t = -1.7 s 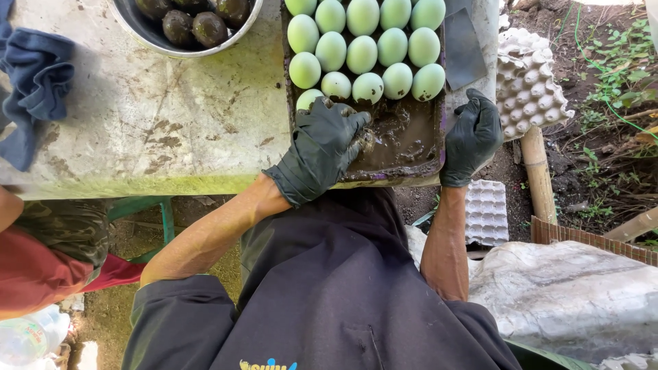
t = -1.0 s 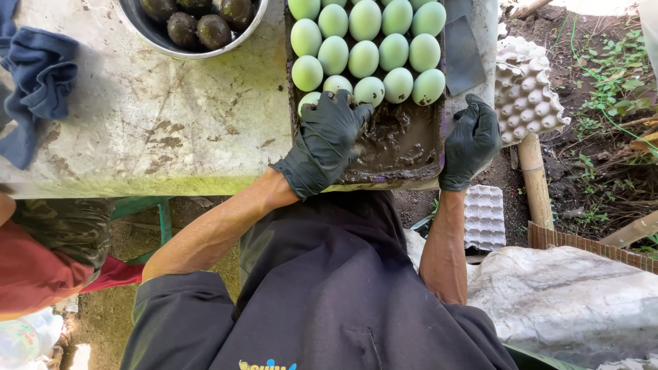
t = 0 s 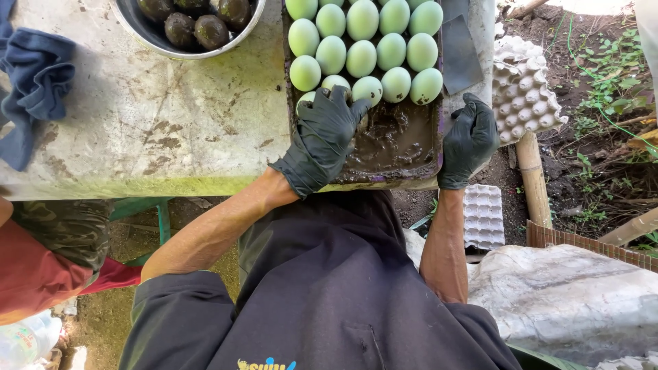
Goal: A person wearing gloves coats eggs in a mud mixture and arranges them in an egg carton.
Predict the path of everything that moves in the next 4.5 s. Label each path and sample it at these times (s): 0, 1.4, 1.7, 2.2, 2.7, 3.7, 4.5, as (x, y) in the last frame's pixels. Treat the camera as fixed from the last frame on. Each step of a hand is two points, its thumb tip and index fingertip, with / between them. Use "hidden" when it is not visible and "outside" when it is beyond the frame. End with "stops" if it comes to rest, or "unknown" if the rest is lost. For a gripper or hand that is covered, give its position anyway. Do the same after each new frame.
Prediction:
mud-coated egg: (359, 123) (362, 130) (362, 133) (363, 137) (360, 134) (360, 128) (382, 124)
left hand: (376, 142)/(359, 104) (376, 152)/(360, 98) (382, 155)/(359, 98) (365, 144)/(358, 97) (374, 151)/(364, 106) (360, 143)/(363, 104) (386, 131)/(390, 107)

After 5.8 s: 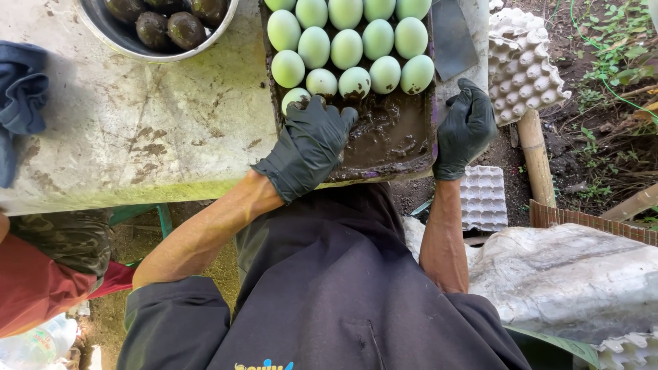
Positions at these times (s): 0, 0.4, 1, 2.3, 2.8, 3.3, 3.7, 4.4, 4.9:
mud-coated egg: hidden (362, 120) (360, 129) (357, 129) (352, 123) (357, 134) (362, 142) (365, 117) (354, 115)
left hand: (352, 145)/(350, 114) (358, 132)/(359, 93) (370, 139)/(354, 94) (373, 138)/(345, 85) (370, 149)/(346, 87) (368, 147)/(345, 95) (377, 160)/(364, 102) (371, 128)/(365, 81) (378, 128)/(366, 79)

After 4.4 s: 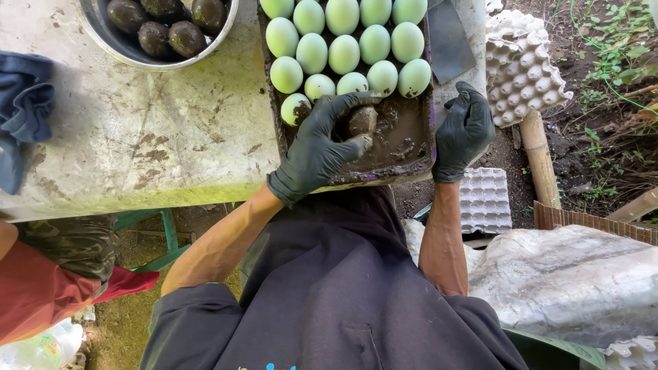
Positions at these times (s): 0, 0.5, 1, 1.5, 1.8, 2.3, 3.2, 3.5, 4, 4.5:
mud-coated egg: (362, 121) (351, 119) (353, 130) (352, 120) (353, 118) (355, 114) (351, 114) (345, 111) (356, 114) (351, 115)
left hand: (369, 132)/(362, 86) (376, 132)/(363, 84) (361, 108)/(359, 85) (364, 115)/(352, 87) (367, 122)/(356, 83) (354, 106)/(353, 81) (356, 106)/(350, 77) (346, 104)/(342, 82) (364, 114)/(349, 72) (355, 101)/(355, 84)

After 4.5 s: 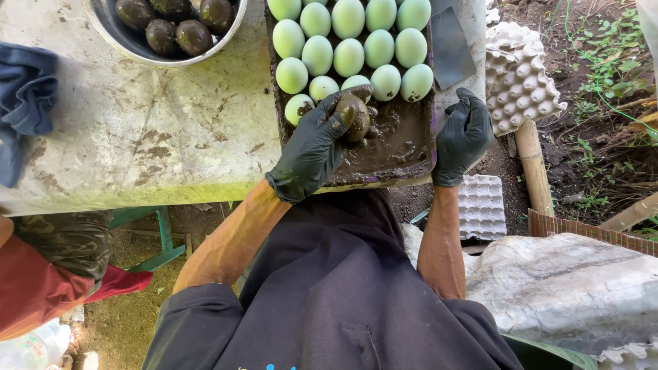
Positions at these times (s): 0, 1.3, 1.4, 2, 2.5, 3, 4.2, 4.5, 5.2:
mud-coated egg: (354, 117) (355, 125) (349, 126) (361, 132) (363, 148) (358, 148) (363, 143) (354, 134) (352, 131)
left hand: (358, 103)/(359, 88) (364, 135)/(357, 96) (348, 136)/(356, 101) (366, 143)/(368, 109) (367, 168)/(364, 120) (358, 125)/(333, 134) (366, 150)/(369, 103) (349, 161)/(353, 114) (362, 153)/(355, 109)

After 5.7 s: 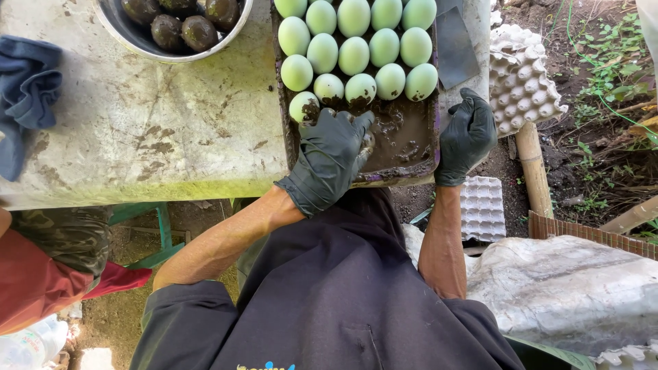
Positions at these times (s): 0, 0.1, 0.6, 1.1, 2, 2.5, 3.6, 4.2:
mud-coated egg: (366, 141) (366, 141) (364, 130) (365, 138) (365, 123) (358, 121) (363, 117) (360, 110)
left hand: (373, 156)/(356, 98) (371, 145)/(365, 104) (375, 138)/(352, 98) (370, 145)/(353, 118) (371, 140)/(357, 90) (367, 129)/(352, 93) (386, 116)/(367, 77) (392, 127)/(366, 75)

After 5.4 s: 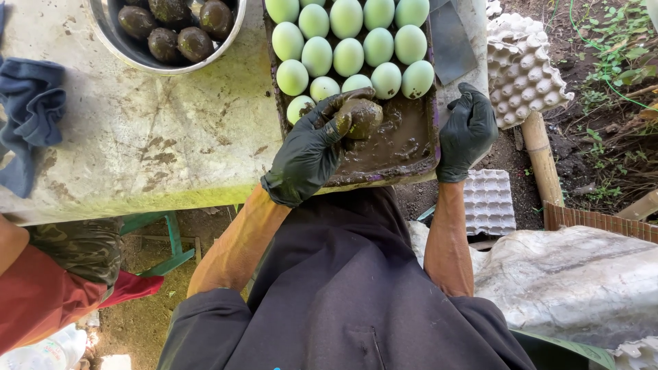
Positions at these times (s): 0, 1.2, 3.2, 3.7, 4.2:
mud-coated egg: (360, 118) (363, 121) hidden hidden outside
left hand: (351, 108)/(348, 87) (377, 131)/(360, 87) unknown

